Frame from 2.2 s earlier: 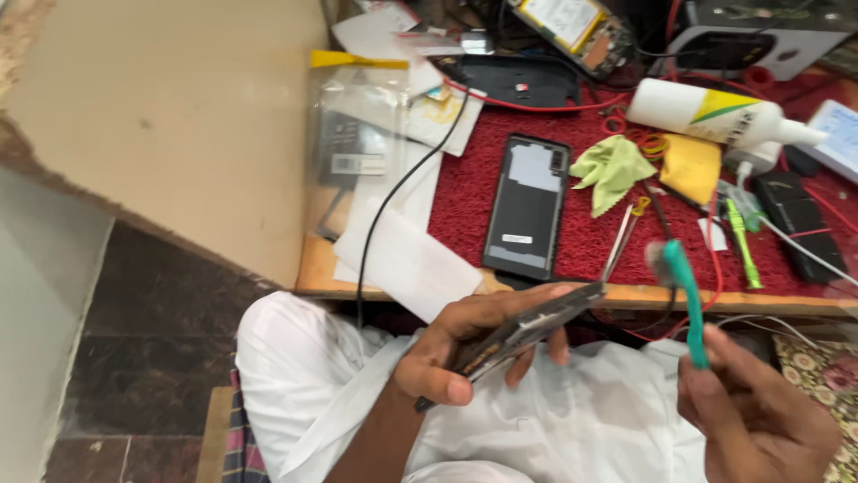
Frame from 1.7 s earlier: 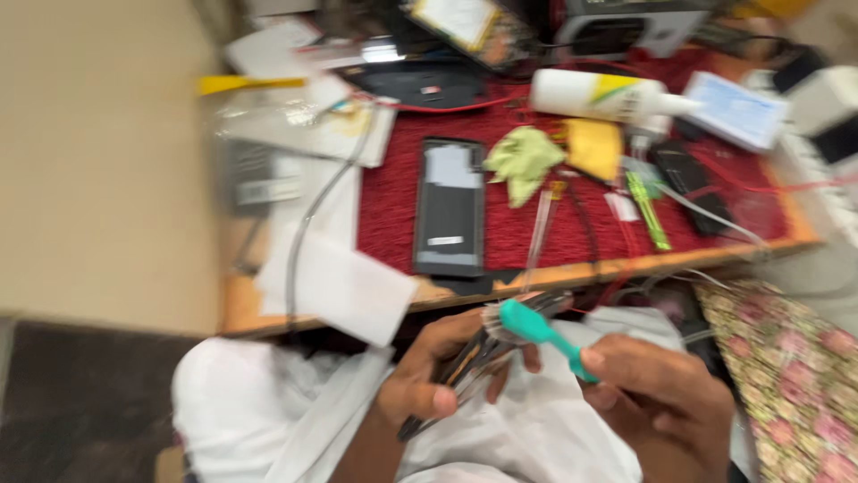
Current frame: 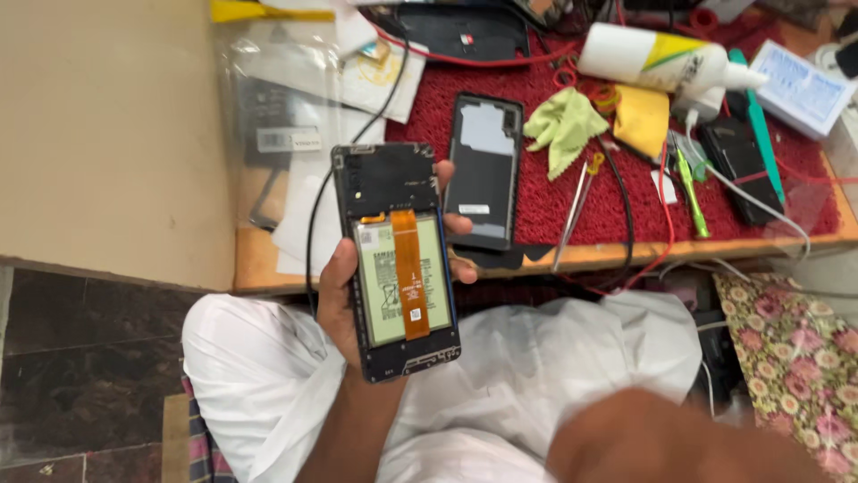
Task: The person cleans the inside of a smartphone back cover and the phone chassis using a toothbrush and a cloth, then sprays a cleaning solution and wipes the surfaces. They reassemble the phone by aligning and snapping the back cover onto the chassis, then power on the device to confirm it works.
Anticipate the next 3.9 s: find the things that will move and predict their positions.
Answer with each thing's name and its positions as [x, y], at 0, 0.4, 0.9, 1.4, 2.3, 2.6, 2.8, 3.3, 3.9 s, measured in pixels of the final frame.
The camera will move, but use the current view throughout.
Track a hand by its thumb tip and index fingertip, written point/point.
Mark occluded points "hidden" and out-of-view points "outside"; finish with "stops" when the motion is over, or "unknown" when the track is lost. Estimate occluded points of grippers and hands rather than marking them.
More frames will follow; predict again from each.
black smartphone chassis with screen: [397, 260] [382, 262] [405, 252] [418, 244] [455, 235] [453, 235] [449, 236] [446, 234] [429, 171]
black phone back cover with grey lining: [483, 172] [483, 172] [494, 177] [491, 174] [496, 168] [496, 168] [496, 168] [498, 159] [526, 135]
light green cloth: [564, 126] [564, 126] [564, 126] [564, 126] [544, 125] [556, 117] [569, 113] stops
left hand: [342, 236]/[408, 171] [340, 243]/[401, 183] [373, 228]/[428, 186] [391, 216]/[437, 184] [460, 208]/[485, 184] [451, 206]/[479, 188] [444, 206]/[475, 187] [439, 198]/[470, 184] [448, 136]/[437, 105]

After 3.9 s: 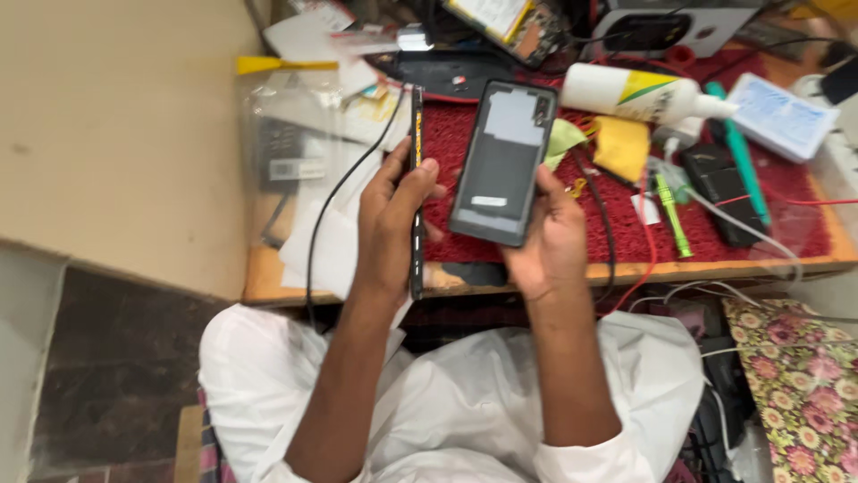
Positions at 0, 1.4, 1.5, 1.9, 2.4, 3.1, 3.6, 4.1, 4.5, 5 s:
black smartphone chassis with screen: [417, 195] [492, 180] [492, 182] [500, 182] [505, 183] [513, 180] [514, 178] [500, 174] [509, 178] [522, 177]
black phone back cover with grey lining: [504, 162] [506, 185] [506, 187] [513, 189] [516, 189] [530, 189] [536, 197] [537, 193] [539, 193] [543, 185]
left hand: [430, 164]/[426, 138] [521, 175]/[484, 102] [522, 177]/[487, 106] [527, 172]/[501, 106] [536, 171]/[510, 106] [542, 170]/[506, 105] [542, 175]/[508, 113] [536, 164]/[495, 101] [544, 166]/[504, 100] [547, 165]/[512, 98]
right hand: [545, 169]/[514, 155] [528, 200]/[496, 172] [528, 200]/[499, 171] [528, 204]/[512, 168] [524, 204]/[517, 173] [546, 206]/[529, 165] [560, 200]/[525, 169] [550, 208]/[520, 169] stops

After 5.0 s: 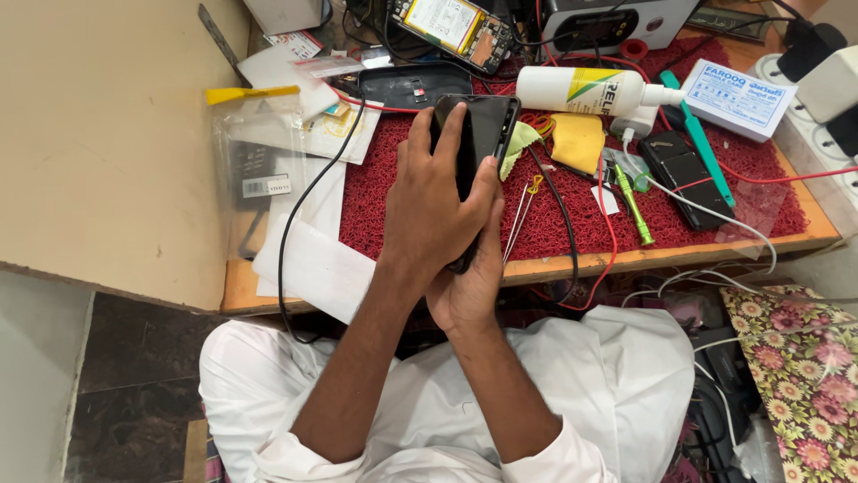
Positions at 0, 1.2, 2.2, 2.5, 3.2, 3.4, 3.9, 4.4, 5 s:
black smartphone chassis with screen: [472, 177] [463, 187] [427, 186] [429, 203] [455, 211] [455, 212] [444, 212] [429, 213] [435, 215]
black phone back cover with grey lining: [481, 182] [468, 190] [421, 193] [426, 210] hidden hidden hidden hidden hidden
left hand: [492, 164]/[455, 104] [457, 131]/[447, 106] [336, 113]/[370, 137] [348, 147]/[380, 175] [363, 225]/[397, 197] [365, 228]/[399, 198] [362, 211]/[397, 218] [359, 211]/[390, 216] [361, 211]/[372, 190]
right hand: [504, 210]/[478, 169] [507, 206]/[463, 176] [504, 225]/[479, 211] [521, 223]/[488, 222] [535, 251]/[516, 229] [544, 250]/[521, 227] [531, 226]/[516, 211] [490, 352]/[663, 281] [584, 197]/[578, 190]

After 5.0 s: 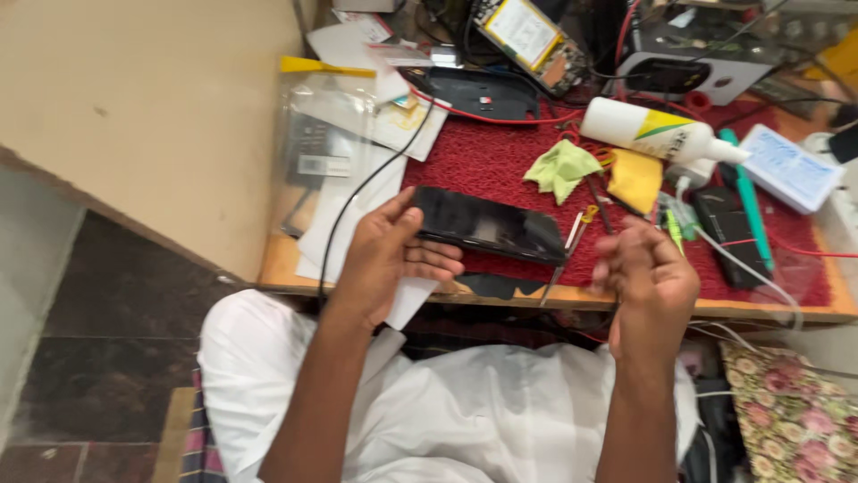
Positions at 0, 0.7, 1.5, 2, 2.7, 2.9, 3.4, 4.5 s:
black smartphone chassis with screen: [488, 225] [539, 244] [521, 231] [536, 175] [479, 182] [482, 184] [465, 188] [441, 176]
black phone back cover with grey lining: hidden hidden hidden hidden [490, 172] [492, 176] [486, 174] [455, 167]
left hand: [418, 209]/[426, 188] [453, 226]/[473, 201] [441, 194]/[466, 218] [510, 130]/[510, 131] [495, 197]/[493, 170] [495, 196]/[495, 174] [471, 149]/[493, 158] [409, 153]/[419, 128]
right hand: [645, 237]/[632, 227] [621, 244]/[591, 228] [580, 245]/[574, 213] [533, 191]/[539, 179] [496, 215]/[508, 186] [495, 213]/[510, 186] [499, 207]/[512, 179] [467, 238]/[483, 189]

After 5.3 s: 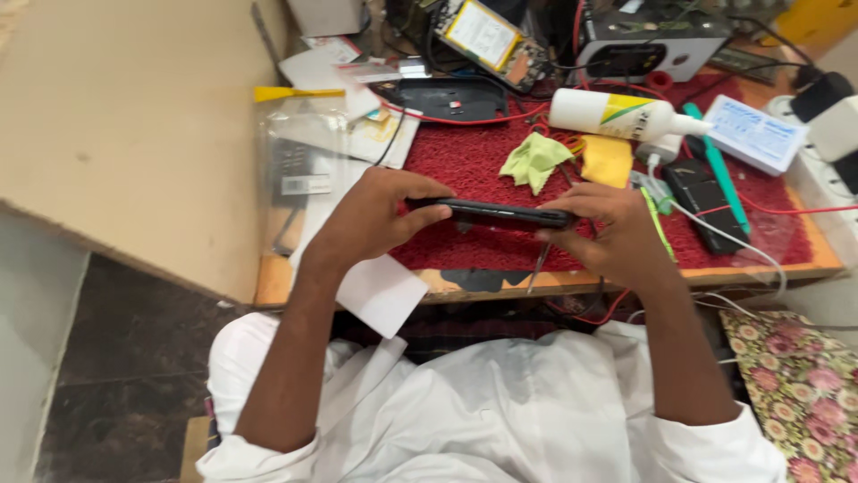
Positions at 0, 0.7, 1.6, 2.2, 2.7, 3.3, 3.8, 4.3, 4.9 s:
black smartphone chassis with screen: [489, 215] [492, 218] [503, 228] [494, 180] [509, 183] [479, 217] [444, 217] [478, 221] [456, 218]
black phone back cover with grey lining: [489, 211] [498, 215] [509, 227] hidden hidden [479, 210] [444, 211] [478, 211] [455, 211]
left hand: [444, 215]/[448, 192] [491, 228]/[493, 207] [515, 239]/[516, 220] [451, 171]/[474, 159] [470, 170]/[464, 109] [449, 219]/[451, 201] [436, 221]/[438, 206] stops
right hand: [543, 240]/[545, 212] [544, 242]/[545, 210] [533, 244]/[541, 221] [526, 201]/[539, 165] [524, 196]/[535, 175] [521, 233]/[526, 207] [463, 226]/[467, 207] [541, 225]/[546, 208] [474, 226]/[477, 208]

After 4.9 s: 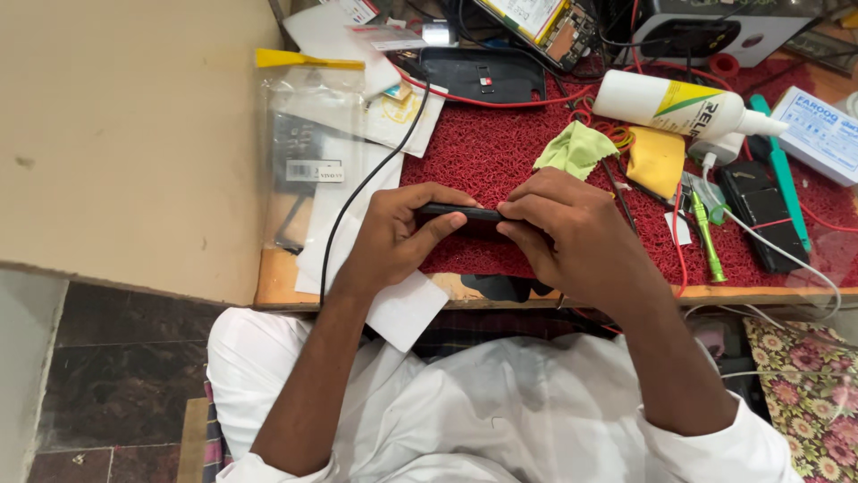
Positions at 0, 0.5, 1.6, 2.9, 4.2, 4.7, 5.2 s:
black smartphone chassis with screen: [483, 220] [505, 220] [486, 214] [478, 210] [539, 235] [543, 232] [526, 222]
black phone back cover with grey lining: [483, 212] [505, 207] [487, 202] [478, 205] [542, 232] [545, 230] [529, 219]
left hand: [463, 220]/[469, 204] [465, 209]/[469, 195] [419, 217]/[425, 182] [473, 218]/[481, 194] [520, 249]/[502, 243] [520, 249]/[502, 240] [518, 233]/[507, 224]
right hand: [504, 232]/[510, 212] [537, 240]/[544, 203] [527, 231]/[529, 203] [500, 219]/[502, 203] [474, 86]/[476, 61] [474, 90]/[486, 59] [481, 76]/[475, 42]

